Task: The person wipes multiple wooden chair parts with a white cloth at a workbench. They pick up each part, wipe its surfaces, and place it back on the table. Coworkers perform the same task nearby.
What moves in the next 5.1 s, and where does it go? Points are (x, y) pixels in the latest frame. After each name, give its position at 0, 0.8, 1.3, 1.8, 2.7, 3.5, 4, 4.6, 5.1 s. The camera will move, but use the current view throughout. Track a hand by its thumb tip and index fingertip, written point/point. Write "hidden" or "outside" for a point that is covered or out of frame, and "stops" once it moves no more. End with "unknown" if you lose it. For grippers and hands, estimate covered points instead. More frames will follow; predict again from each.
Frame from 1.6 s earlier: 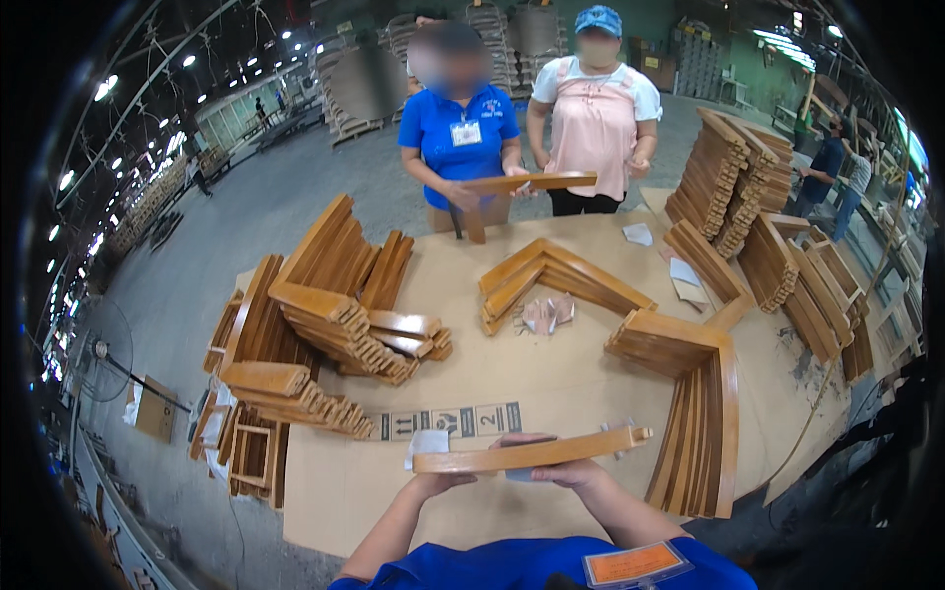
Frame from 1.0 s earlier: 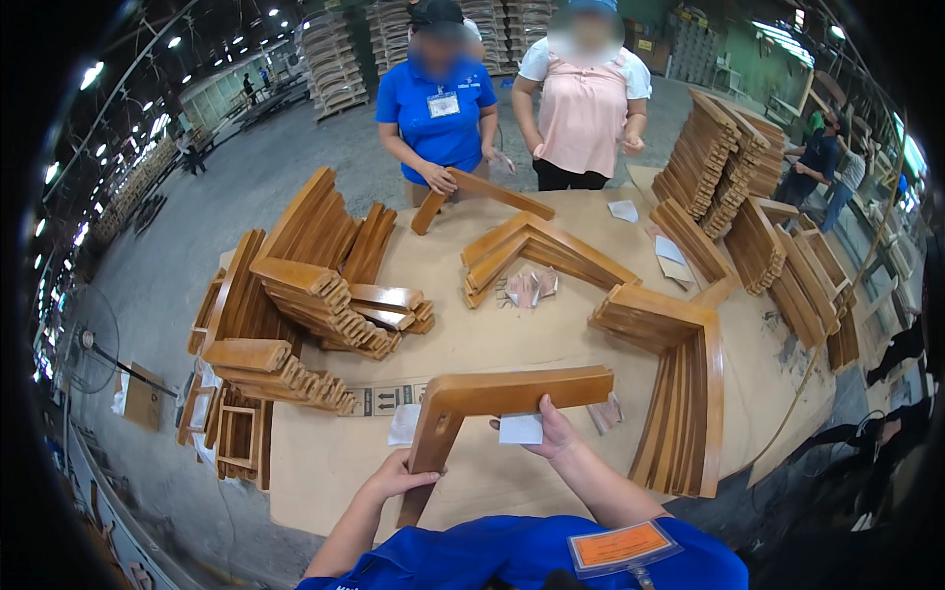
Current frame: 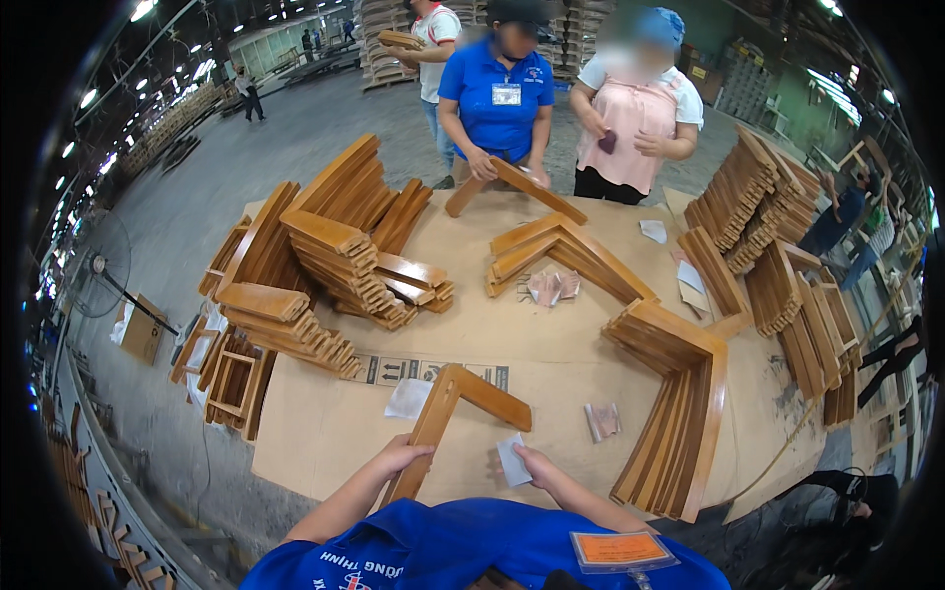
L-shaped wooden chair part: (437, 410) (443, 399) (442, 399) (454, 397) (455, 396) (450, 398) (450, 397) (478, 405) (489, 371)
white cloth: (514, 460) (504, 399) (490, 403) (506, 395) (495, 384) (478, 387) (518, 417) (558, 404) (533, 409)
left hand: (434, 448)/(434, 447) (430, 438)/(434, 421) (430, 440)/(433, 427) (442, 440)/(442, 421) (441, 442)/(440, 422) (439, 441)/(438, 421) (438, 440)/(438, 422) (440, 442)/(453, 413) (479, 373)/(478, 345)
right hand: (514, 444)/(500, 449) (505, 411)/(505, 393) (482, 416)/(484, 394) (491, 399)/(497, 379) (494, 402)/(501, 385) (480, 407)/(485, 388) (506, 416)/(514, 403) (561, 402)/(555, 397) (532, 433)/(536, 404)

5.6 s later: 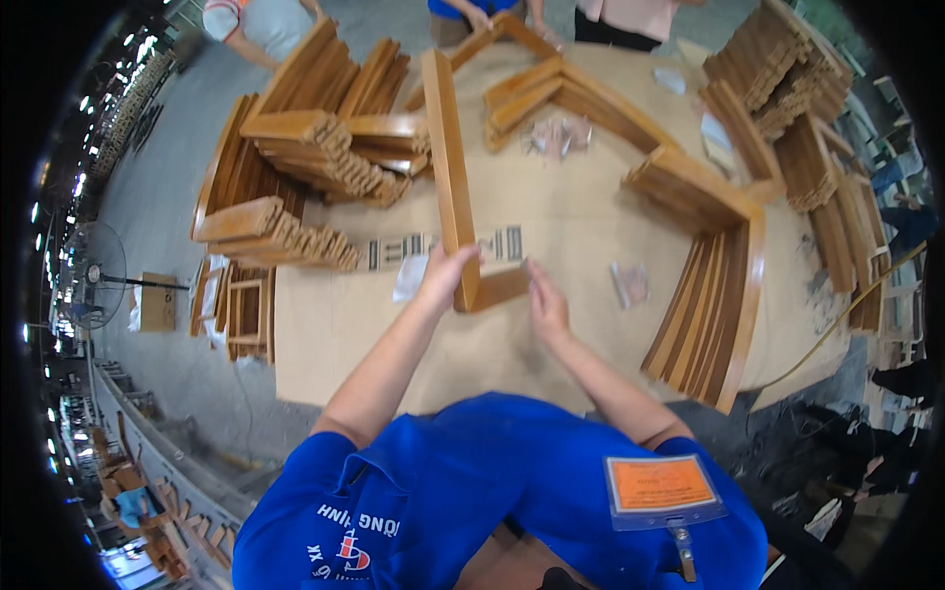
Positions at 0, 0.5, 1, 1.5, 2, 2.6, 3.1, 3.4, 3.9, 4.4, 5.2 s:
L-shaped wooden chair part: (459, 229) (440, 219) (440, 221) (429, 229) (423, 231) (428, 226) (427, 230) (431, 227) (432, 222) (442, 222) (504, 218)
white cloth: (523, 282) (492, 291) (493, 298) (502, 288) (509, 280) (499, 294) (508, 296) (510, 298) (502, 296) (496, 294) (554, 284)
left hand: (474, 246)/(472, 243) (457, 241)/(453, 238) (456, 241)/(454, 238) (449, 249)/(444, 245) (445, 254)/(442, 251) (445, 244)/(442, 242) (445, 244)/(442, 243) (447, 241)/(444, 239) (449, 239)/(444, 236) (463, 241)/(455, 234) (519, 293)/(498, 245)
right hand: (522, 290)/(518, 265) (494, 307)/(495, 282) (492, 307)/(488, 284) (518, 285)/(521, 272) (515, 283)/(517, 272) (484, 303)/(480, 279) (482, 316)/(478, 289) (483, 321)/(480, 290) (518, 301)/(514, 282) (507, 300)/(503, 280) (556, 266)/(546, 263)

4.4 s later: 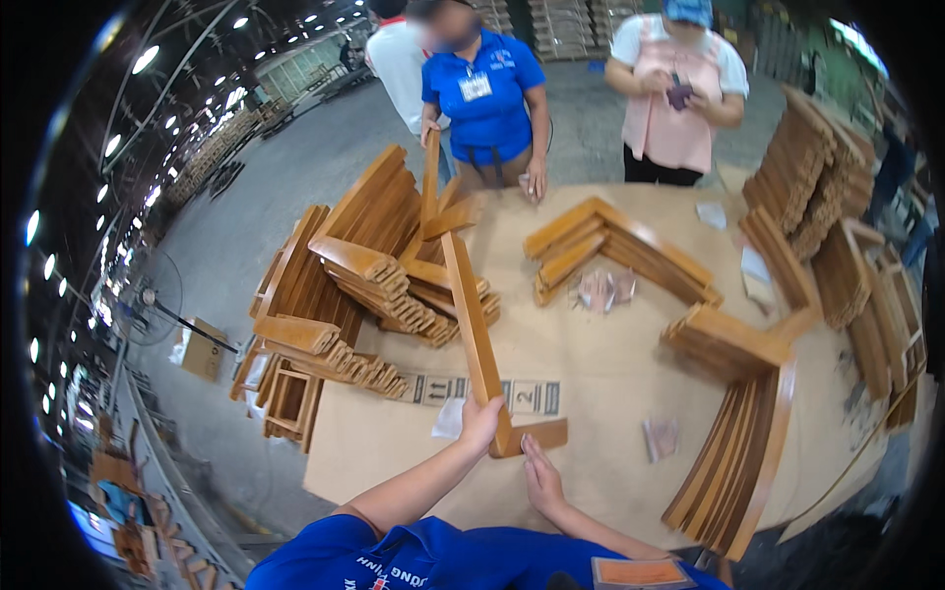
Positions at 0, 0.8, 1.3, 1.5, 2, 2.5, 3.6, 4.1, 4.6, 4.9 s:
L-shaped wooden chair part: (484, 376) (541, 379) (525, 427) (498, 436) (484, 417) (495, 398) (495, 399) (482, 398) stops
white cloth: (527, 445) (586, 437) (533, 455) (529, 455) (525, 460) (511, 419) (488, 404) (556, 411) (579, 418) (526, 407)
left hand: (501, 397)/(495, 389) (547, 450)/(533, 403) (479, 475)/(500, 441) (474, 472)/(485, 434) (450, 421)/(460, 416) (439, 383)/(463, 404) (438, 386)/(460, 395) (427, 386)/(453, 412) (422, 386)/(449, 415) (417, 385)/(446, 414)
right hand: (536, 452)/(536, 433) (590, 420)/(581, 416) (547, 422)/(525, 423) (546, 427)/(523, 431) (521, 451)/(512, 435) (506, 433)/(510, 399) (472, 422)/(475, 390) (518, 411)/(525, 387) (550, 403)/(549, 390) (514, 421)/(513, 402)

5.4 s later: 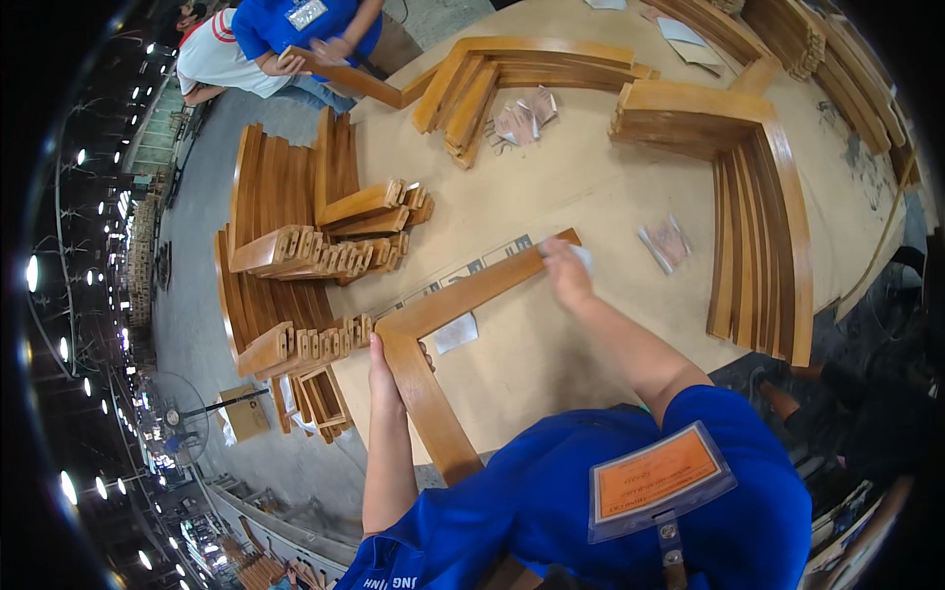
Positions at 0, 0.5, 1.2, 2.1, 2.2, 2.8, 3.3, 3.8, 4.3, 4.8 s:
white cloth: (573, 258) (575, 256) (546, 265) (478, 311) (463, 322) (542, 277) (575, 260) (573, 267) (483, 311) (512, 282)
left hand: (369, 332)/(412, 337) (369, 331)/(413, 336) (371, 328)/(413, 335) (373, 336)/(415, 336) (372, 335)/(413, 335) (373, 331)/(419, 336) (371, 334)/(414, 338) (371, 331)/(412, 336) (381, 317)/(417, 317) (387, 314)/(423, 318)
right hand: (544, 261)/(542, 243) (559, 253)/(558, 238) (522, 269)/(514, 252) (479, 337)/(461, 313) (463, 355)/(442, 333) (522, 295)/(509, 275) (558, 266)/(554, 246) (551, 261)/(547, 247) (464, 327)/(453, 303) (482, 295)/(475, 269)

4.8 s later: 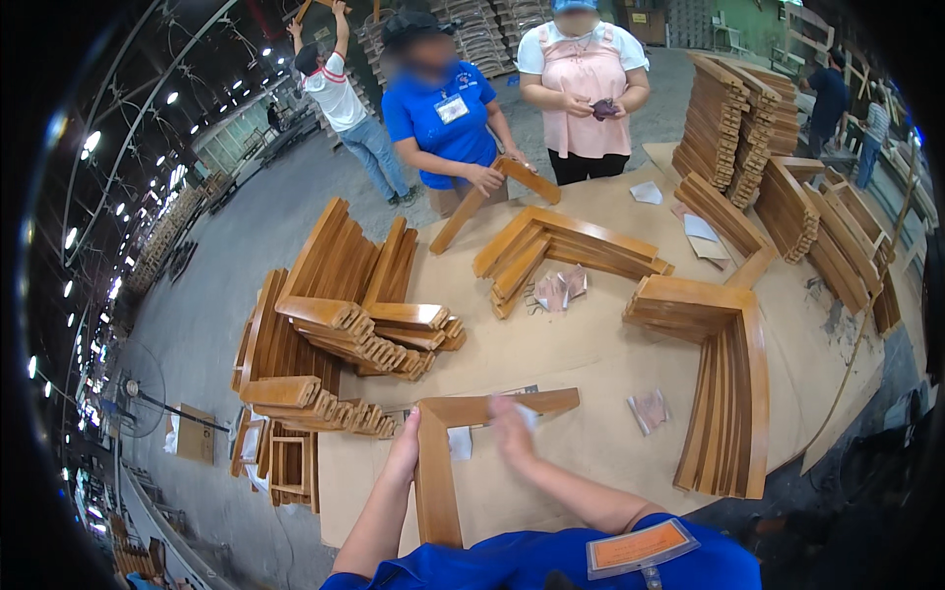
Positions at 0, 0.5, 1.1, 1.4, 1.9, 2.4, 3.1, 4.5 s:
L-shaped wooden chair part: (467, 410) (468, 407) (471, 434) (487, 446) (523, 467) (529, 449) (469, 426) (512, 396)
white cloth: (518, 416) (557, 422) (594, 419) (612, 445) (617, 451) (618, 471) (561, 446) (543, 399)
left hand: (413, 407)/(439, 421) (411, 404)/(437, 420) (441, 451)/(441, 439) (448, 475)/(451, 453) (512, 496)/(515, 455) (528, 489)/(508, 458) (446, 407)/(471, 407) (510, 434)/(499, 406)
right hand: (491, 420)/(491, 398) (537, 413)/(542, 393) (600, 399)/(594, 402) (613, 436)/(606, 433) (615, 444)/(613, 433) (613, 466)/(603, 459) (554, 486)/(557, 457) (548, 375)/(537, 372)

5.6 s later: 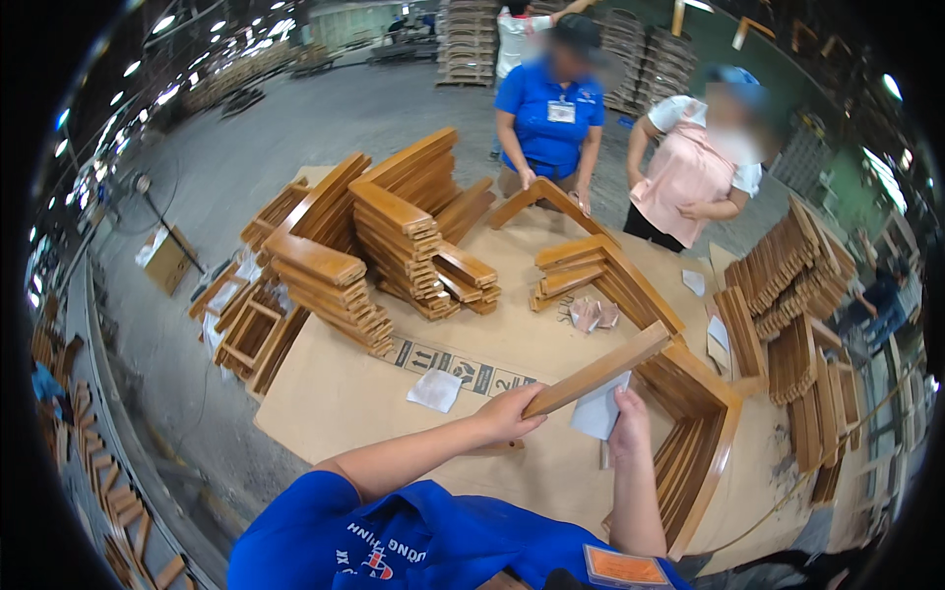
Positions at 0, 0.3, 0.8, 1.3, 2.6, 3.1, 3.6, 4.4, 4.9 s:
L-shaped wooden chair part: (569, 389) (556, 385) (545, 385) (488, 385) (520, 456) (642, 386) (728, 441) stops
white cloth: (598, 406) (534, 436) (483, 457) (527, 461) (561, 475) (658, 483) (725, 483) (714, 474) (665, 479)
left hand: (545, 419)/(549, 393) (533, 411)/(539, 377) (534, 410)/(538, 383) (496, 398)/(495, 383) (507, 468)/(539, 460) (616, 471)/(659, 428) (530, 422)/(532, 384) (444, 469)/(444, 446) (451, 498)/(453, 497)
right hand: (626, 380)/(618, 373) (537, 423)/(530, 415) (486, 444)/(477, 433) (523, 459)/(523, 442) (545, 471)/(537, 461) (626, 493)/(650, 470) (706, 487)/(734, 474) (700, 481)/(728, 467) (652, 481)/(674, 467)

